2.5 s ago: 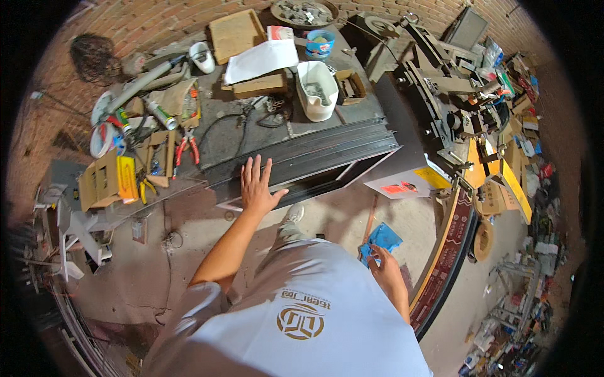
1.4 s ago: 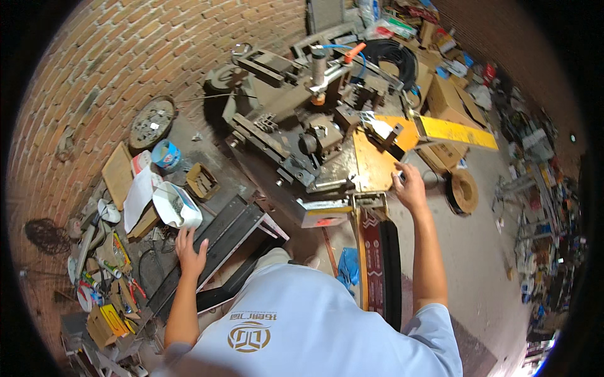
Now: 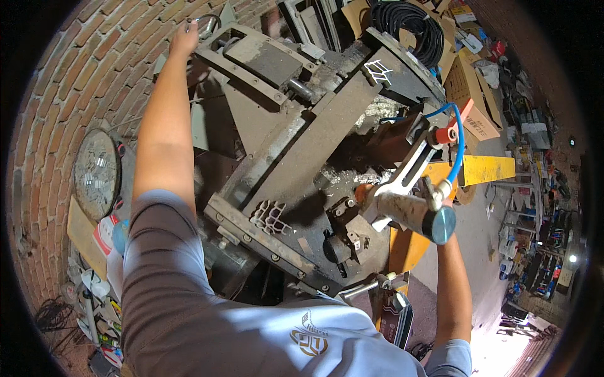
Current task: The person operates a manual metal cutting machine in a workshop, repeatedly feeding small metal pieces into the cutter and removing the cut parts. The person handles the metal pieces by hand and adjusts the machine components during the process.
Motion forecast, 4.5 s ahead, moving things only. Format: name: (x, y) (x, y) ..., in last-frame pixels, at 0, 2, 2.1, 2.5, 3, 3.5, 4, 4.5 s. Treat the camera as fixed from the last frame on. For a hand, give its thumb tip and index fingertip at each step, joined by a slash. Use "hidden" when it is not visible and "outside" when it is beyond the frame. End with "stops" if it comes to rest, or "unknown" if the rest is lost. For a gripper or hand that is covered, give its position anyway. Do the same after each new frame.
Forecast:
right hand: (417, 203)/(427, 195) (429, 212)/(433, 203) (429, 212)/(433, 203) (430, 209)/(434, 198) (430, 218)/(433, 215) (426, 211)/(430, 208) (422, 221)/(428, 207) (421, 225)/(428, 206)

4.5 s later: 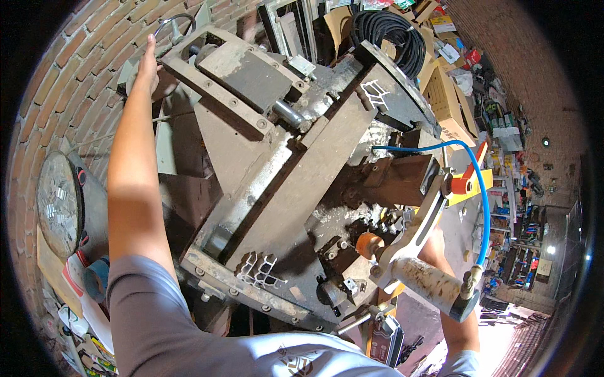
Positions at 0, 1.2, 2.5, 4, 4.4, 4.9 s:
left hand: (153, 35)/(148, 49) (182, 17)/(162, 30) (160, 96)/(150, 90) (447, 251)/(446, 256) (415, 309)/(415, 294) (363, 332)/(369, 323)
right hand: (410, 247)/(417, 227) (408, 247)/(415, 227) (398, 226)/(407, 217) (399, 212)/(395, 211) (395, 222)/(404, 212) (397, 225)/(407, 215)

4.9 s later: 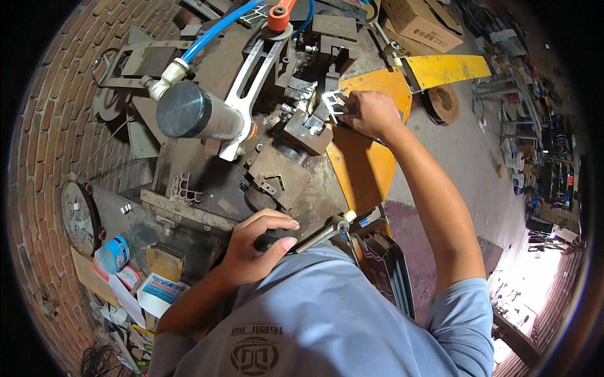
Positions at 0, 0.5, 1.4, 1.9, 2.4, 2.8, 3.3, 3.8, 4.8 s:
silver aluminium corner connector: (335, 105) (334, 108) (330, 108) (332, 107) (334, 105) (331, 94) (382, 134) (382, 298) (405, 354)
left hand: (292, 241)/(294, 227) (311, 239)/(318, 221) (325, 230)/(331, 218) (316, 233)/(323, 224) (303, 250)/(307, 245) (293, 244)/(294, 241) (314, 235)/(323, 222) (369, 302)/(372, 288) (406, 353)/(410, 351)
right hand: (346, 119)/(357, 107) (347, 120)/(356, 110) (346, 123)/(355, 114) (344, 123)/(354, 113) (344, 120)/(353, 107) (339, 120)/(344, 110) (362, 155)/(381, 141) (376, 314)/(399, 304) (309, 332)/(301, 329)

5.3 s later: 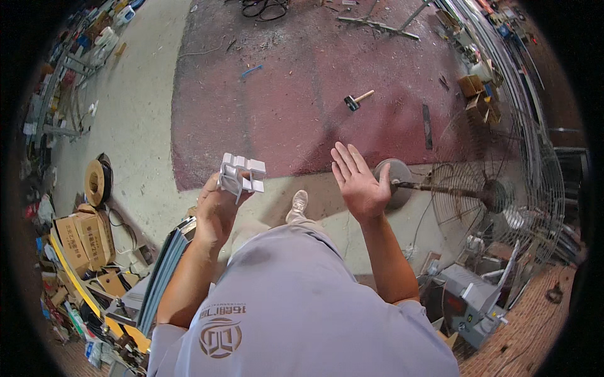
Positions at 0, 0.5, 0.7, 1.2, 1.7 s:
silver aluminium corner connector: (242, 175) (228, 107) (222, 67) (155, 67) (114, 93)
left hand: (221, 195)/(234, 174) (215, 120)/(224, 103) (209, 78)/(219, 68) (150, 75)/(154, 69) (115, 99)/(112, 99)
right hand: (389, 163)/(348, 146) (383, 74)/(337, 66) (341, 45)/(321, 51) (238, 40)/(239, 43) (119, 73)/(113, 75)

